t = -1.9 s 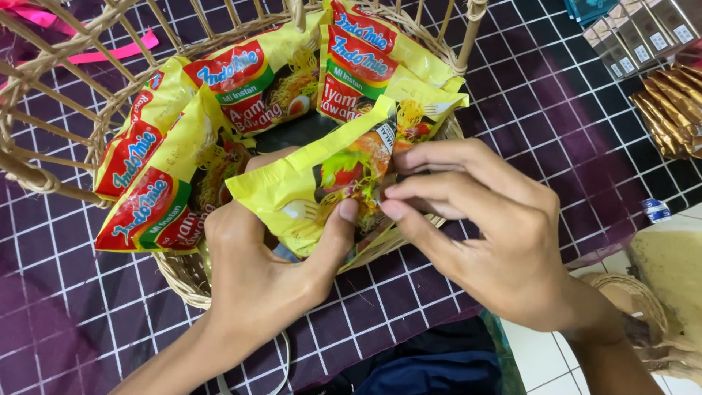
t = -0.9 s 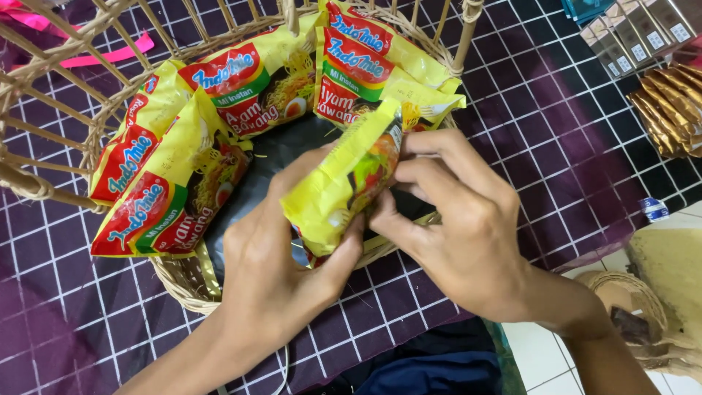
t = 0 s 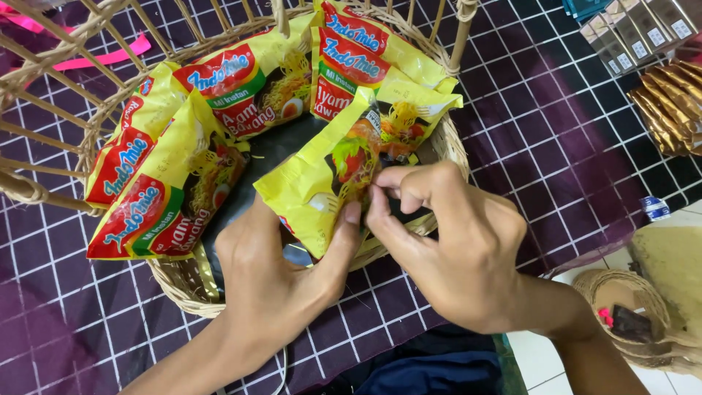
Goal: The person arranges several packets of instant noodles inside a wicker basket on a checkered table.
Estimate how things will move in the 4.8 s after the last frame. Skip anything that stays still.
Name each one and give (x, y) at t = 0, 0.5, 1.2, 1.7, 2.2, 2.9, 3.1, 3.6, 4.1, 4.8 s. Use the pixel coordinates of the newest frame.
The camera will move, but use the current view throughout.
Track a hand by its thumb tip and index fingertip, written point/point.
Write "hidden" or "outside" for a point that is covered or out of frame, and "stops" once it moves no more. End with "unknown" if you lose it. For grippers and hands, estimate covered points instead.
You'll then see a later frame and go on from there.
yellow Indomie noodle packet: (327, 179) (327, 180) (337, 175) (328, 174) (326, 173) (338, 165) (333, 164) (316, 171) (338, 173) (319, 192)
left hand: (349, 207)/(315, 187) (343, 207)/(322, 191) (347, 206)/(309, 151) (341, 201)/(308, 164) (331, 189)/(308, 168) (344, 200)/(309, 144) (340, 204)/(305, 144) (334, 201)/(290, 157) (342, 212)/(309, 150) (322, 203)/(302, 193)
right hand: (377, 182)/(412, 205) (386, 188)/(441, 211) (367, 190)/(427, 167) (377, 186)/(435, 151) (388, 182)/(430, 143) (363, 186)/(419, 168) (386, 181)/(424, 168) (379, 201)/(443, 167) (372, 202)/(432, 170) (372, 205)/(420, 183)

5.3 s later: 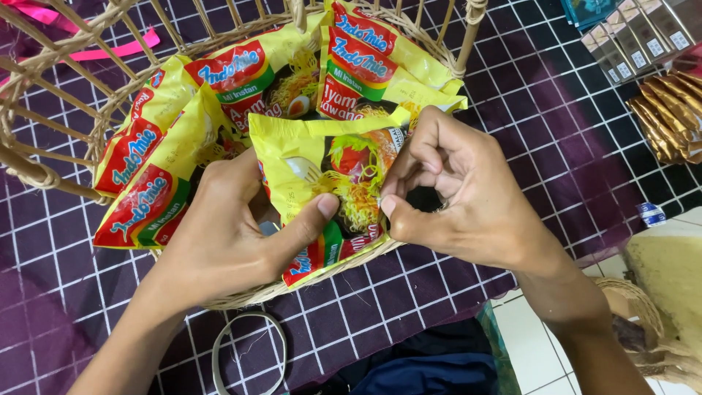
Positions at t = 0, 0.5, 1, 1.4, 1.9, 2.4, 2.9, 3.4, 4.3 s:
yellow Indomie noodle packet: (329, 189) (319, 172) (329, 159) (328, 164) (328, 158) (330, 161) (314, 160) (290, 140) (275, 123)
left hand: (331, 200)/(316, 186) (325, 182)/(312, 180) (343, 190)/(319, 121) (354, 200)/(310, 126) (355, 198)/(313, 144) (355, 204)/(320, 159) (337, 191)/(316, 142) (316, 172)/(280, 118) (288, 157)/(282, 84)
right hand: (382, 204)/(432, 180) (376, 198)/(412, 165) (375, 191)/(424, 165) (377, 195)/(430, 173) (376, 200)/(420, 172) (394, 195)/(425, 180) (420, 200)/(416, 180) (429, 192)/(413, 172) (618, 307)/(589, 288)

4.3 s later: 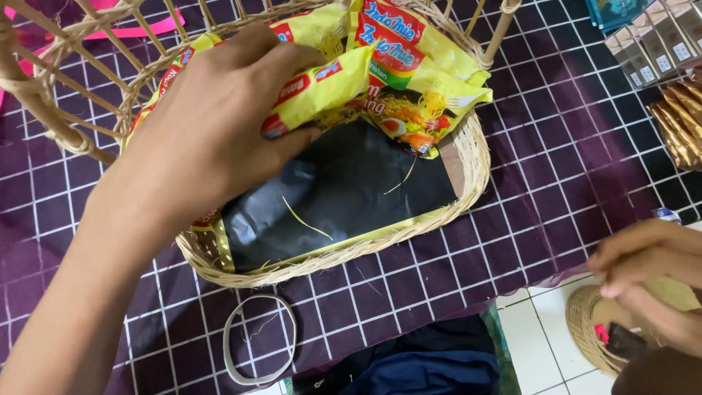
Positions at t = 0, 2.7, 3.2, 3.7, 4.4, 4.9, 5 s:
yellow Indomie noodle packet: (302, 101) (318, 117) (339, 138) (351, 136) (350, 133) (333, 118) (330, 114)
left hand: (312, 136)/(312, 61) (320, 155)/(335, 85) (327, 161)/(341, 133) (335, 166)/(350, 130) (339, 162)/(354, 125) (340, 151)/(328, 107) (334, 147)/(329, 95)
right hand: (628, 308)/(599, 289) (668, 291)/(620, 287) (452, 129)/(487, 92) (452, 110)/(491, 101) (435, 130)/(492, 83) (439, 126)/(483, 85) (441, 127)/(490, 81)

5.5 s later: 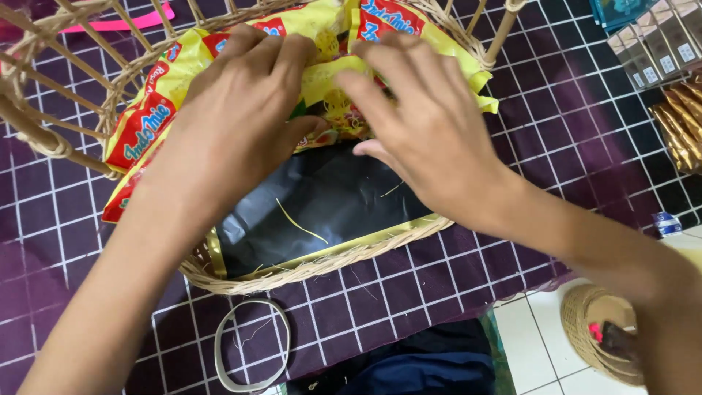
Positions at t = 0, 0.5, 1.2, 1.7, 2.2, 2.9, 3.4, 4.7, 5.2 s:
yellow Indomie noodle packet: (311, 104) (295, 105) (298, 100) (298, 100) (300, 101) (305, 100) (303, 96) (296, 89) (295, 88)
yellow Indomie noodle packet: (410, 77) (410, 77) (414, 82) (413, 82) (453, 89) (453, 89) (453, 89) (394, 109) (394, 112)
yellow Indomie noodle packet: (140, 178) (140, 178) (189, 140) (186, 144) (178, 158) stops
left hand: (319, 133)/(300, 63) (261, 106)/(277, 68) (223, 158)/(235, 119) (232, 170)/(227, 130) (259, 119)/(273, 80) (257, 109)/(280, 67) (251, 120)/(282, 65) (307, 118)/(329, 100) (303, 119)/(325, 101)
right hand: (364, 153)/(349, 80) (365, 114)/(325, 74) (406, 144)/(416, 84) (415, 129)/(425, 89) (369, 141)/(373, 74) (372, 61)/(343, 63) (363, 126)/(337, 60) (403, 43)/(365, 30) (386, 45)/(363, 32)

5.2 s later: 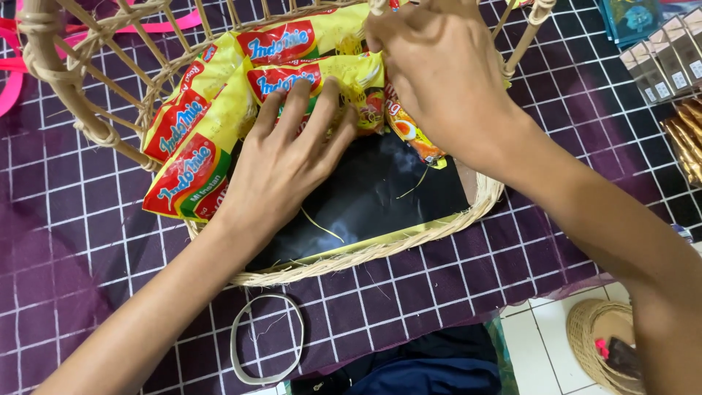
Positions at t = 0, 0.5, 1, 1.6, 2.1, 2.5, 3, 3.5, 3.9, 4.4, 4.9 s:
yellow Indomie noodle packet: (318, 93) (323, 94) (327, 93) (326, 88) (325, 85) (337, 99) (324, 99) (325, 98) (328, 98) (326, 97) (322, 97)
yellow Indomie noodle packet: (410, 118) (412, 112) (410, 113) (417, 123) (418, 125) (471, 98) (471, 98) (430, 90) (432, 88) (442, 92) (442, 92)
left hand: (324, 122)/(346, 106) (313, 119)/(352, 99) (307, 117)/(345, 94) (319, 111)/(339, 72) (311, 112)/(338, 70) (305, 109)/(331, 66) (281, 117)/(308, 70) (280, 115)/(307, 67) (284, 125)/(316, 78) (292, 108)/(308, 67) (287, 112)/(305, 63)
right hand: (406, 55)/(386, 42) (437, 44)/(395, 25) (419, 54)/(388, 36) (403, 32)/(405, 29) (402, 34)/outside (375, 127)/(353, 60) (374, 150)/(358, 60) (415, 134)/(415, 97) (404, 147)/(413, 107) (365, 137)/(346, 46) (366, 124)/(344, 43)

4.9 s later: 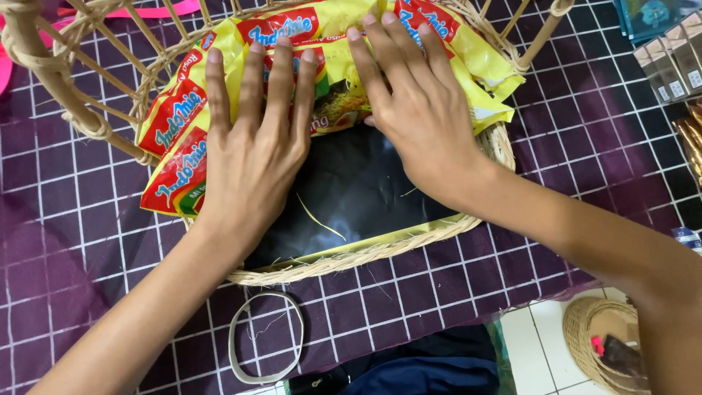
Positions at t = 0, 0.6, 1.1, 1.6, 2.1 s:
yellow Indomie noodle packet: (463, 90) (463, 90) (442, 85) (443, 85) (447, 86)
yellow Indomie noodle packet: (193, 159) (193, 159) (217, 147) stops
left hand: (290, 105)/(310, 53) (258, 182)/(218, 165) (224, 202)/(149, 174) (209, 191)/(143, 178) (192, 218)/(119, 219)
right hand: (371, 118)/(351, 33) (468, 132)/(512, 101) (459, 132)/(523, 96) (463, 122)/(528, 93) (499, 133)/(544, 123)

